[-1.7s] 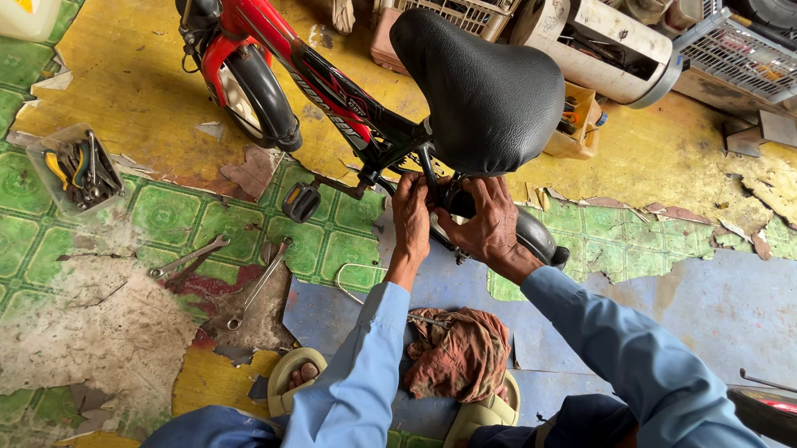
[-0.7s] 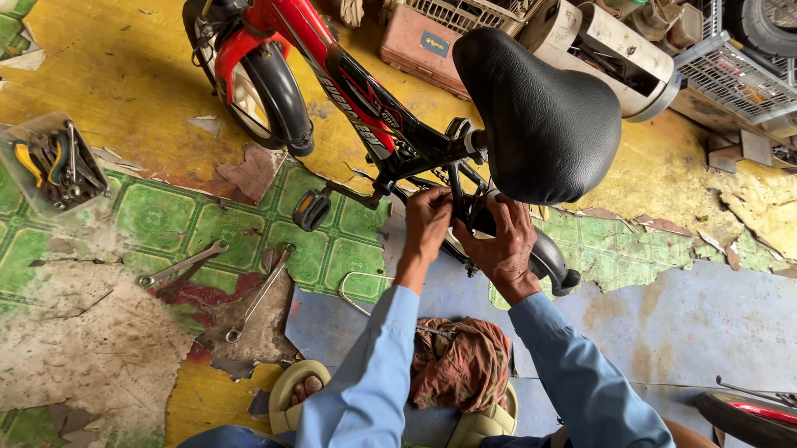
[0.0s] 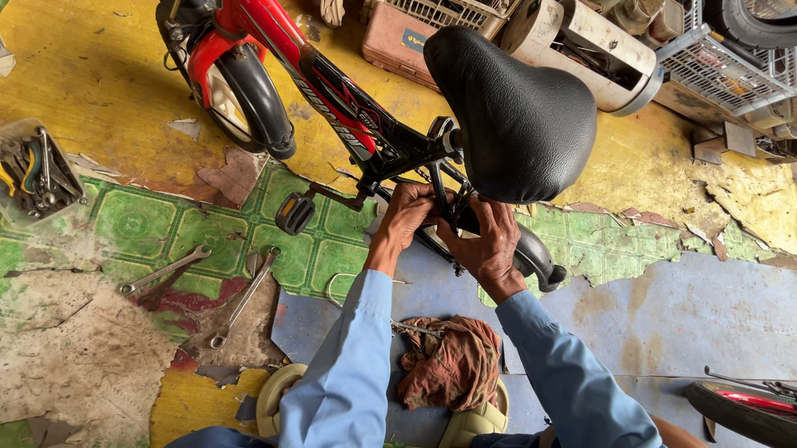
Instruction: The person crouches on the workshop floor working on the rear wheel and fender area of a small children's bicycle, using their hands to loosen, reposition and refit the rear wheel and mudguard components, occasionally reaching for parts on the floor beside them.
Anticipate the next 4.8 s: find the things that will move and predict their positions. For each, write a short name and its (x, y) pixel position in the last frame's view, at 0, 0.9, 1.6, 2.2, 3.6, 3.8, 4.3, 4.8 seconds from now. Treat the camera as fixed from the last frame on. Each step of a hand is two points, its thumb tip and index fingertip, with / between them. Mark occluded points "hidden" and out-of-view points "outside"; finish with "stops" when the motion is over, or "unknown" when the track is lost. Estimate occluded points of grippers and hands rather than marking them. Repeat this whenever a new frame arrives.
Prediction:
left hand: (449, 196)/(453, 196) (453, 197)/(454, 198) (449, 197)/(448, 197) (444, 199)/(448, 197) (426, 213)/(431, 212) (404, 261)/(399, 260) (371, 259)/(361, 248) (375, 260)/(370, 251)
right hand: (442, 221)/(470, 198) (475, 214)/(469, 200) (473, 211)/(465, 198) (470, 208)/(457, 193) (503, 153)/(495, 157) (501, 154)/(493, 157) (505, 160)/(496, 157) (502, 162)/(493, 154)

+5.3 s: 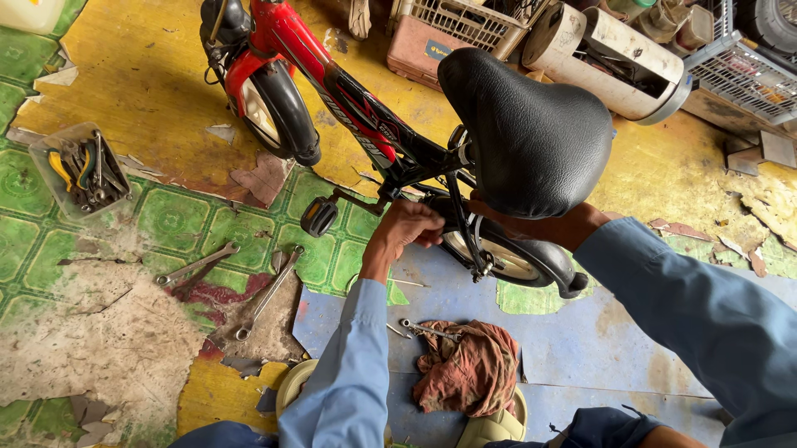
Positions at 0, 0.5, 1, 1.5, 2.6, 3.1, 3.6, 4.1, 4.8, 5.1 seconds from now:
left hand: (440, 222)/(439, 224) (458, 207)/(464, 199) (461, 211)/(468, 199) (463, 210)/(468, 201) (470, 209)/(473, 202) (469, 207)/(474, 200) (472, 206)/(476, 198) stops
right hand: (519, 169)/(509, 155) (522, 187)/(507, 170) (518, 196)/(475, 191) (523, 195)/(494, 173) (495, 219)/(488, 210) (495, 218)/(489, 209) (497, 214)/(490, 207) stops

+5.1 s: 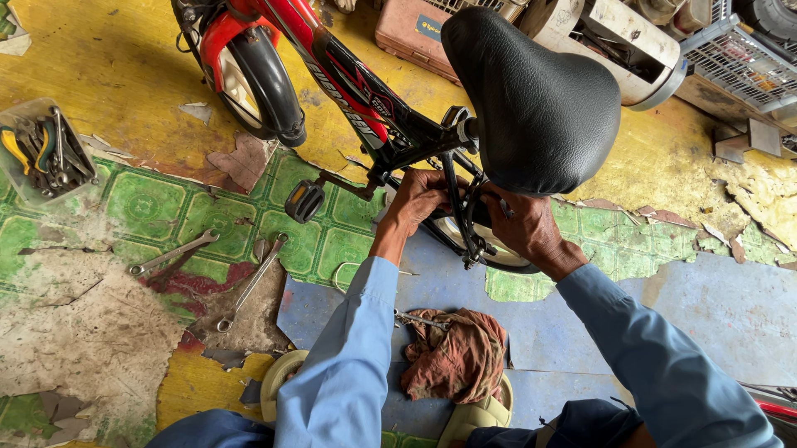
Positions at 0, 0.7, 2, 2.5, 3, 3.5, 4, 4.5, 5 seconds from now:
left hand: (467, 189)/(470, 184) (464, 189)/(467, 185) (459, 190)/(449, 178) (458, 194)/(453, 179) (463, 188)/(453, 178) (460, 188)/(452, 177) (460, 186)/(452, 175) (462, 182)/(451, 195) (457, 191)/(457, 191)

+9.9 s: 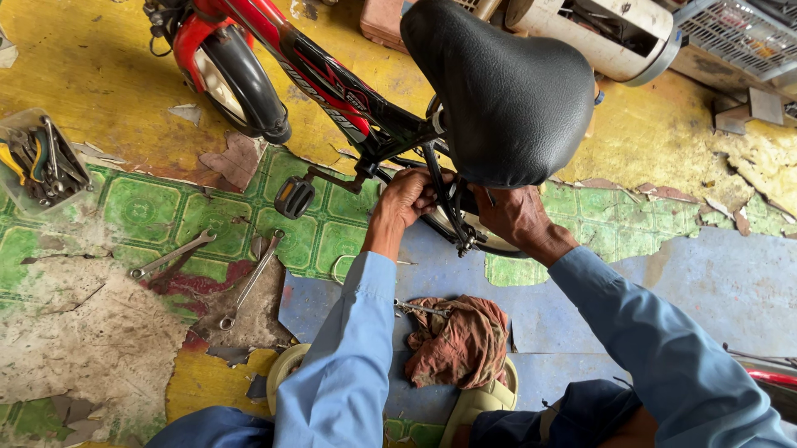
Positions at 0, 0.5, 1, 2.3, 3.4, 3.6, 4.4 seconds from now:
right hand: (477, 186)/(472, 178) (479, 189)/(470, 178) (480, 194)/(463, 181) (481, 191)/(475, 181) (478, 179)/(479, 171) (475, 183)/(486, 180) (418, 312)/(404, 301)

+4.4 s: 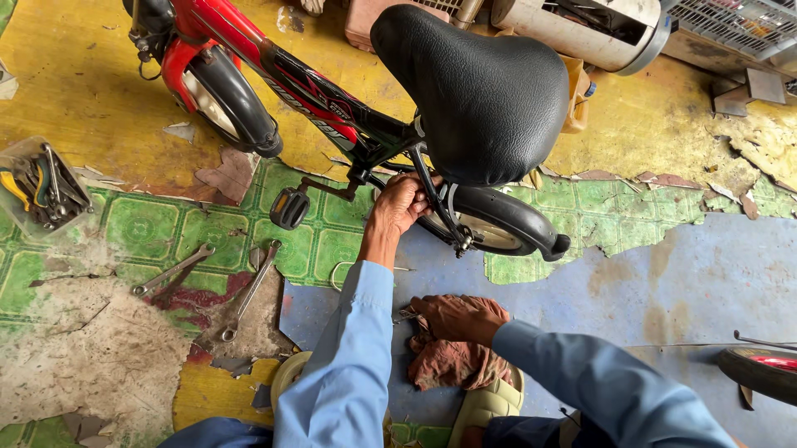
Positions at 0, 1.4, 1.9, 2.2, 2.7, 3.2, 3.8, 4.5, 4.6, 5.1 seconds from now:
small silver combination wrench: (413, 309) hidden hidden hidden (521, 206) (421, 189) (406, 180) (409, 208) (409, 208) (410, 216)
left hand: (438, 173)/(436, 180) (450, 189)/(441, 183) (451, 193)/(442, 183) (454, 194)/(445, 183) (454, 191)/(445, 179) (442, 192)/(435, 182) (435, 199)/(437, 198) (411, 177)/(428, 179) (413, 179)/(428, 180) (422, 181)/(432, 187)
right hand: (420, 314)/(406, 304) (480, 156)/(476, 157) (478, 161)/(473, 160) (476, 166)/(471, 162) (498, 205)/(492, 203) (439, 199)/(436, 196) (423, 192)/(423, 193) (430, 203)/(448, 170) (433, 214)/(458, 170) (438, 212)/(464, 169)

